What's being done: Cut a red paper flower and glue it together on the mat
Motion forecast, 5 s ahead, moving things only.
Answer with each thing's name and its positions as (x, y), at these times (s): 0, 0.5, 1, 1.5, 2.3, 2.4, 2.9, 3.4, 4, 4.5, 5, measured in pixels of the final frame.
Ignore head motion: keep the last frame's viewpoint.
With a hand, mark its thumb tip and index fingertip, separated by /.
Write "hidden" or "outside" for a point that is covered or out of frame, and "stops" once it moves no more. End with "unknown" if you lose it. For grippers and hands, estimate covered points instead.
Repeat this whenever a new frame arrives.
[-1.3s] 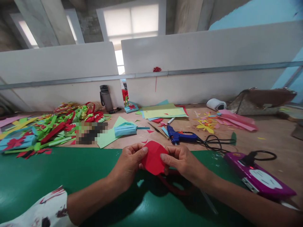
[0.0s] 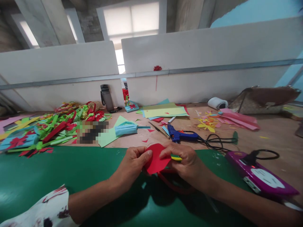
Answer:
small folded red paper cutout: (157, 159) (152, 154) (156, 160) (158, 154) (157, 155) (157, 155) (157, 153) (157, 152) (160, 153) (158, 155) (159, 155)
left hand: (156, 150)/(157, 161) (151, 145)/(154, 150) (156, 157)/(157, 149) (163, 158)/(163, 160) (157, 153)/(159, 160) (157, 152)/(159, 158) (159, 156)/(153, 161) (162, 158)/(159, 159) (159, 157)/(152, 146) (163, 161)/(158, 159) (157, 156)/(154, 162)
right hand: (165, 161)/(158, 163) (160, 164)/(158, 164) (164, 161)/(157, 161) (163, 153)/(159, 157) (162, 158)/(157, 149) (164, 157)/(159, 148) (163, 151)/(161, 148) (158, 160)/(159, 158) (161, 159)/(163, 163) (162, 155)/(160, 146) (164, 148)/(160, 142)

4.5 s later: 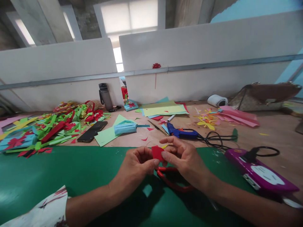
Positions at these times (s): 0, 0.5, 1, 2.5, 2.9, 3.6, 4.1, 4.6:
small folded red paper cutout: (158, 153) (158, 153) (159, 155) (142, 139) (136, 135) (164, 166) (160, 156) (162, 162)
scissors with red and yellow handles: (161, 169) (161, 169) (161, 169) (156, 163) (164, 150) (167, 144) (174, 138) (168, 143)
left hand: (162, 160)/(157, 158) (157, 154)/(153, 161) (159, 156)/(156, 163) (141, 138)/(141, 145) (136, 135)/(134, 141) (166, 161)/(160, 164) (158, 156)/(157, 160) (163, 160)/(159, 164)
right hand: (161, 154)/(159, 144) (163, 146)/(159, 141) (162, 151)/(158, 143) (170, 167)/(158, 154) (164, 159)/(159, 146) (160, 158)/(160, 138) (167, 151)/(165, 136) (162, 155)/(162, 138)

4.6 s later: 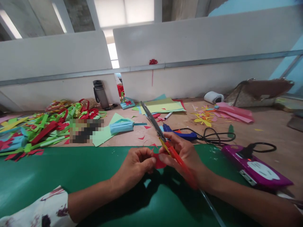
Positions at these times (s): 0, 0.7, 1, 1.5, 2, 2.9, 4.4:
small folded red paper cutout: (160, 161) (160, 161) (160, 159) (160, 162) (160, 164) (133, 127) (155, 150)
scissors with red and yellow handles: (165, 143) (169, 143) (171, 139) (170, 143) (169, 144) (162, 150) (173, 140)
left hand: (161, 159)/(157, 164) (162, 159)/(157, 163) (160, 157)/(156, 163) (163, 160)/(157, 164) (163, 160)/(158, 166) (133, 127)/(132, 130) (154, 149)/(155, 157)
right hand: (159, 155)/(159, 137) (160, 154)/(160, 137) (162, 151)/(160, 135) (160, 153)/(160, 138) (160, 154)/(160, 140) (161, 159)/(156, 153) (161, 153)/(162, 141)

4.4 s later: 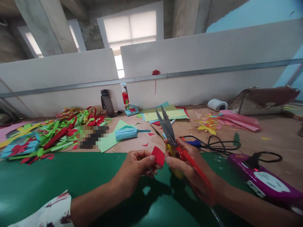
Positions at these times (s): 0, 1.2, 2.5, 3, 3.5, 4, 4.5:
small folded red paper cutout: (158, 156) (160, 160) (159, 162) (161, 167) stops
scissors with red and yellow handles: (175, 148) (174, 150) stops
left hand: (158, 155)/(159, 163) (160, 160)/(158, 164) (159, 160)/(157, 168) (163, 165)/(158, 171) (163, 166)/(160, 172) (161, 164)/(160, 171) (160, 162)/(158, 169)
right hand: (164, 159)/(165, 148) (166, 164)/(163, 149) (162, 160)/(163, 150) (164, 163)/(162, 151) stops

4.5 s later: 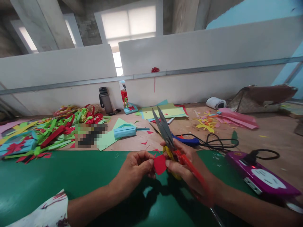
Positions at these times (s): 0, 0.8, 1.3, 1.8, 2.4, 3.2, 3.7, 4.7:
small folded red paper cutout: (160, 165) (161, 165) (154, 155) hidden hidden (152, 134) stops
scissors with red and yellow handles: (173, 150) (173, 150) (170, 150) (166, 151) (167, 146) (163, 154) (163, 151) (164, 150)
rectangular red paper piece: hidden hidden (158, 121) (158, 121) (158, 121) (161, 121) (160, 140) (152, 181)
left hand: (159, 160)/(157, 167) (162, 161)/(158, 167) (153, 150)/(152, 158) (141, 142)/(143, 144) (139, 118)/(142, 119) (160, 124)/(160, 121) (154, 136)/(156, 140) (143, 189)/(144, 194)
right hand: (165, 162)/(161, 146) (164, 161)/(160, 145) (163, 160)/(161, 149) (168, 157)/(160, 144) (170, 151)/(164, 141) (167, 159)/(165, 151) (165, 156)/(167, 152) (165, 183)/(166, 196)

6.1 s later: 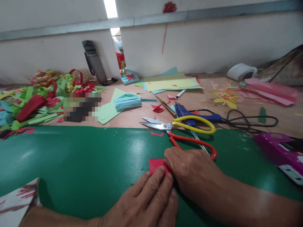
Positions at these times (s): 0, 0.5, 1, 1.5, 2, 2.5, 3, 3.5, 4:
rectangular red paper piece: (159, 167) (157, 165) (158, 166) (158, 166) (159, 165) (162, 167) (172, 172) (168, 171) (174, 174)
left hand: (166, 217)/(177, 196) (164, 209)/(172, 187) (164, 209)/(172, 185) (165, 210)/(172, 184) (162, 203)/(170, 177) (174, 212)/(170, 174) outside/(172, 180) outside/(163, 181) (171, 226)/(169, 189)
right hand: (174, 164)/(172, 170) (173, 162)/(171, 168) (176, 163)/(173, 169) (175, 163)/(174, 169) (174, 163)/(173, 170) (183, 176)/(176, 174) (196, 178)/(182, 170) (188, 185)/(180, 178) (186, 187)/(180, 184)

